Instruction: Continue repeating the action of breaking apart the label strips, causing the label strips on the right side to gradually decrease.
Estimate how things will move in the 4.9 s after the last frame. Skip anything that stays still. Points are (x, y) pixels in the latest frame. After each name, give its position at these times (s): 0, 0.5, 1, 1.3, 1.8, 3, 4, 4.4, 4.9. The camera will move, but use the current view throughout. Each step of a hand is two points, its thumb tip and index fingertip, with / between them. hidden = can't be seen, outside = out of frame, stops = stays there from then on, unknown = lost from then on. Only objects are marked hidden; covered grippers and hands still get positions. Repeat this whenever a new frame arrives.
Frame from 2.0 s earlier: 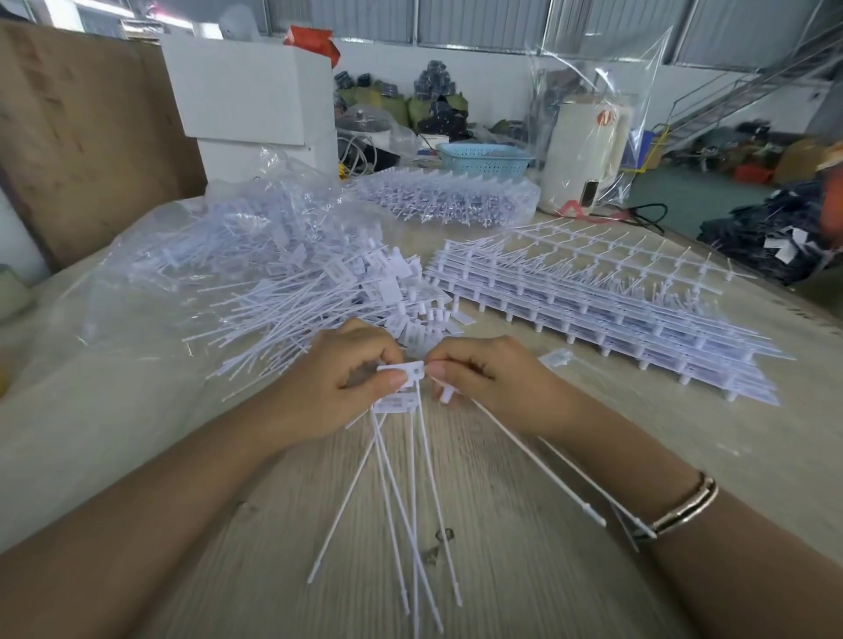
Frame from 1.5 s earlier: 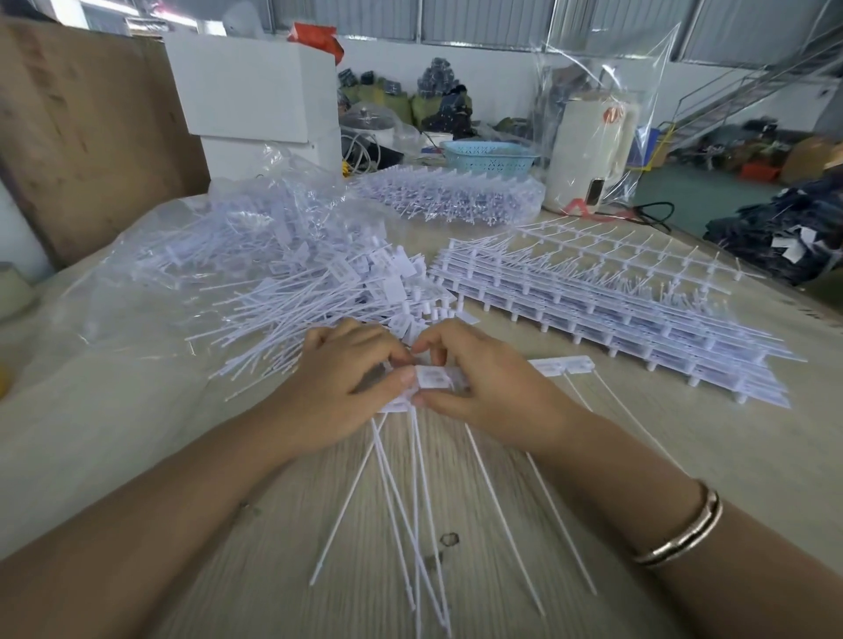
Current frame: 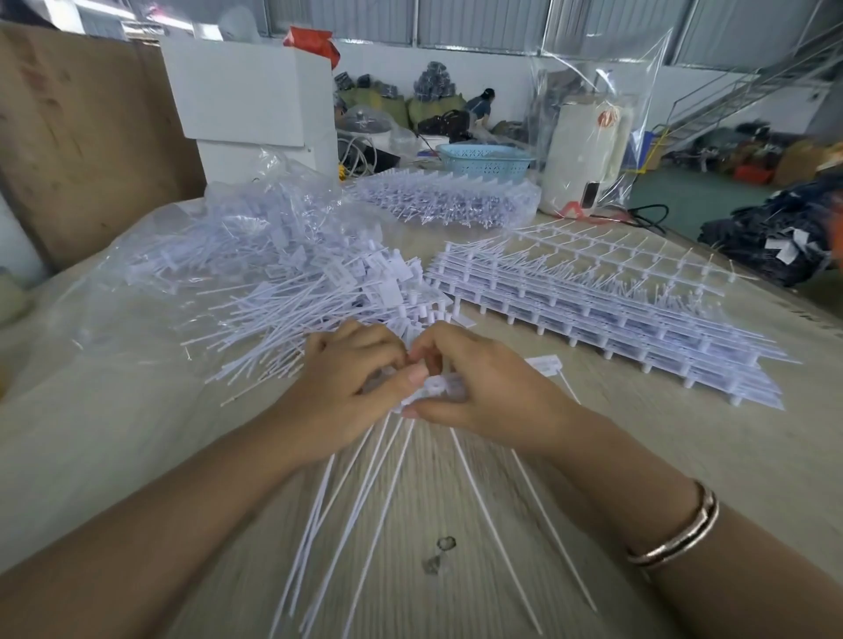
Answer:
white plastic label strip: (454, 386) (464, 377) (527, 367) (468, 381) (455, 376) (445, 371) (469, 354) hidden hidden
bunch of white plastic label ties: (373, 455) (373, 455) (373, 455) (373, 455) (373, 455) (373, 455) (373, 455) (373, 455) (373, 427)
left hand: (420, 364)/(414, 380) (417, 368)/(406, 383) (398, 348)/(387, 365) (405, 344)/(407, 356) (426, 375)/(406, 388) (423, 364)/(412, 388) (405, 362)/(389, 375) (369, 283)/(309, 364) (416, 466)/(356, 433)
right hand: (398, 411)/(411, 365) (424, 384)/(429, 375) (473, 346)/(479, 348) (412, 393)/(420, 346) (434, 388)/(434, 367) (427, 382)/(423, 356) (447, 365)/(452, 361) (470, 318)/(492, 372) (443, 412)/(413, 432)

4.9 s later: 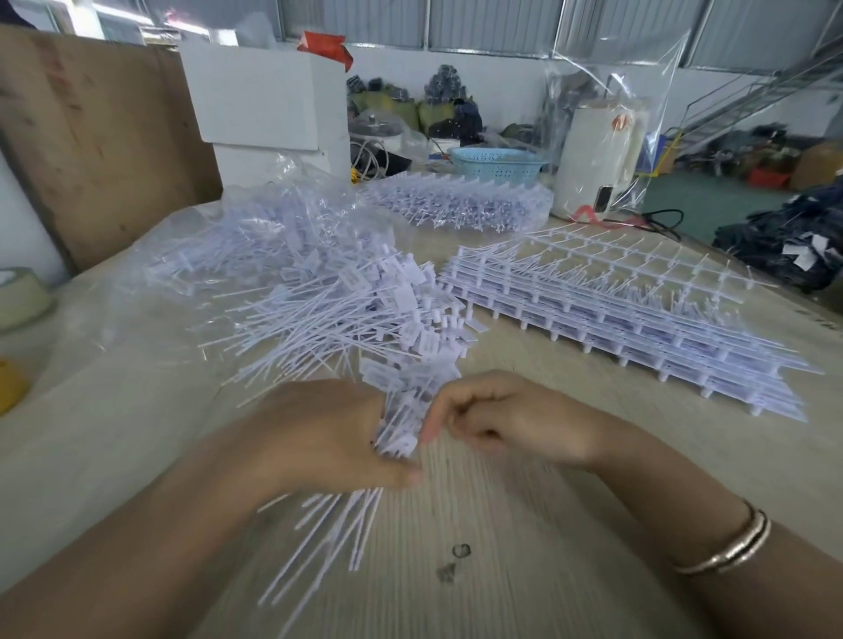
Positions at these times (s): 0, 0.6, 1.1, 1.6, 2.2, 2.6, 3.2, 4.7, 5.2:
bunch of white plastic label ties: (389, 435) (424, 361) (377, 274) hidden hidden hidden hidden hidden hidden
white plastic label strip: hidden hidden hidden hidden hidden hidden hidden (635, 300) (714, 238)
single white label tie: hidden hidden hidden hidden (418, 406) (482, 262) hidden hidden hidden
left hand: (429, 473)/(369, 439) (401, 394)/(424, 349) (350, 286)/(367, 239) (350, 269)/(332, 254) (406, 345)/(423, 319) (367, 254)/(402, 230) (412, 322)/(439, 280) (526, 412)/(549, 378) (527, 414)/(546, 384)
right hand: (456, 420)/(426, 440) (532, 335)/(506, 341) (514, 349)/(488, 359) (502, 354)/(477, 366) (444, 394)/(471, 402) (526, 307)/(505, 353) (501, 316)/(486, 361) (581, 277)/(577, 291) (612, 173)/(597, 167)

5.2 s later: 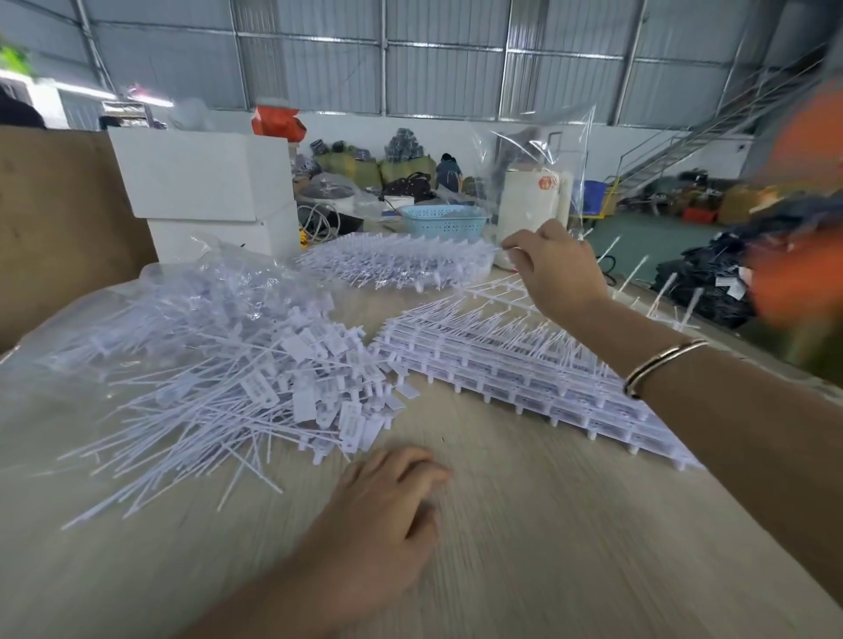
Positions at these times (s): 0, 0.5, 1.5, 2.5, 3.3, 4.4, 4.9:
white plastic label strip: (613, 296) (541, 496) (432, 396) (461, 408) (467, 423) (461, 420) (473, 419)
left hand: (443, 494)/(464, 457) (470, 496)/(484, 496) (346, 466)/(341, 464) (343, 445)/(342, 454) (345, 484)/(346, 464) (367, 483)/(343, 486) (367, 472)/(339, 468)
right hand: (515, 241)/(504, 235) (431, 350)/(407, 349) (332, 467)/(309, 408) (378, 483)/(356, 446) (364, 462)/(362, 457) (388, 468)/(379, 458) (377, 459)/(377, 467)

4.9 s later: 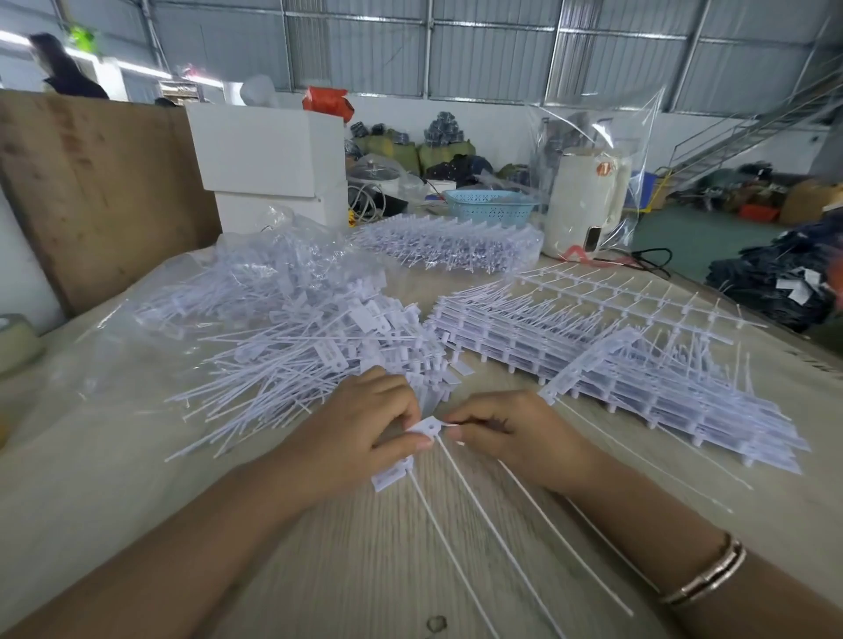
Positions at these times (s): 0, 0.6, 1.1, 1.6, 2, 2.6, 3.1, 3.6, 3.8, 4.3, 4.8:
white plastic label strip: (543, 395) (505, 394) (507, 403) (511, 377) (528, 379) (513, 377) (523, 373) (515, 382) (501, 391) (489, 389) (493, 378)
left hand: (433, 438)/(408, 432) (406, 427)/(393, 445) (407, 414)/(403, 416) (427, 424)/(400, 439) (428, 429)/(406, 428) (410, 417)/(414, 410) (436, 432)/(419, 443) (427, 419)/(408, 436) (418, 417)/(405, 445) (409, 410)/(403, 415) (435, 435)/(410, 439)
right hand: (442, 427)/(440, 435) (433, 414)/(428, 435) (412, 460)/(416, 432) (453, 422)/(444, 397) (430, 426)/(435, 422) (422, 438)/(435, 407) (450, 431)/(451, 413) (433, 414)/(439, 426) (425, 415)/(427, 440) (413, 459)/(418, 418) (440, 423)/(444, 408)

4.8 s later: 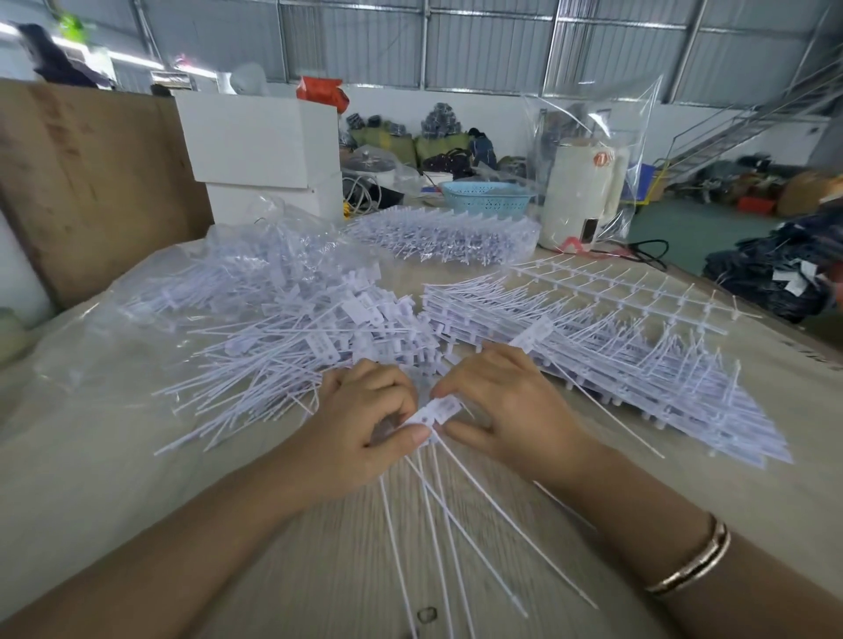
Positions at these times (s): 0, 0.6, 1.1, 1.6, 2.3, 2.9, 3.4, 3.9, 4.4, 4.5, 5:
white plastic label strip: (487, 372) (493, 379) (486, 352) (491, 343) (485, 361) (482, 374) (455, 351) (449, 417) (450, 416) (452, 418) (476, 422)
left hand: (429, 429)/(404, 433) (406, 421)/(377, 427) (424, 400)/(417, 419) (417, 375)/(411, 410) (421, 388)/(414, 423) (417, 388)/(420, 414) (388, 377)/(381, 417) (396, 397)/(380, 430) (408, 415)/(388, 430) (408, 415)/(396, 433) (407, 434)/(369, 429)
right hand: (435, 417)/(438, 402) (424, 419)/(430, 400) (422, 417)/(410, 368) (447, 354)/(445, 337) (445, 366)/(422, 369) (421, 411)/(416, 382) (532, 336)/(518, 278) (426, 440)/(421, 402) (436, 401)/(440, 427) (441, 401)/(437, 422) (440, 433)/(424, 405)

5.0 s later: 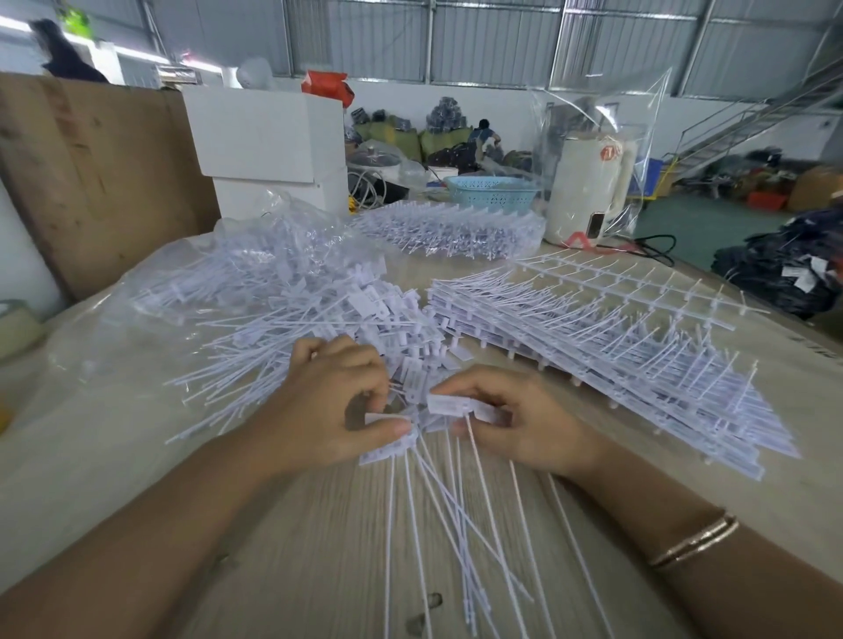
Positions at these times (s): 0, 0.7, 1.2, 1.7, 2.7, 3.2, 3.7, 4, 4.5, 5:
white plastic label strip: (481, 411) (459, 420) (495, 393) (443, 401) (440, 407) (467, 377) hidden hidden hidden hidden
bunch of white plastic label ties: (421, 464) (421, 464) (421, 464) (421, 464) (421, 464) (421, 464) (421, 464) (394, 457) (402, 292) (352, 290)
left hand: (413, 421)/(375, 417) (435, 419)/(416, 428) (411, 411)/(391, 426) (423, 391)/(415, 412) (439, 399)/(421, 420) (415, 396)/(390, 403) (376, 403)/(285, 502) (442, 471)/(363, 471) (356, 310)/(371, 311) (332, 287)/(329, 260)
right hand: (445, 422)/(430, 394) (439, 420)/(438, 422) (460, 403)/(450, 354) (444, 409)/(428, 359) (443, 402)/(433, 404) (444, 388)/(438, 365) (479, 426)/(500, 474) (417, 453)/(421, 506) (542, 359)/(505, 369) (513, 371)/(477, 386)

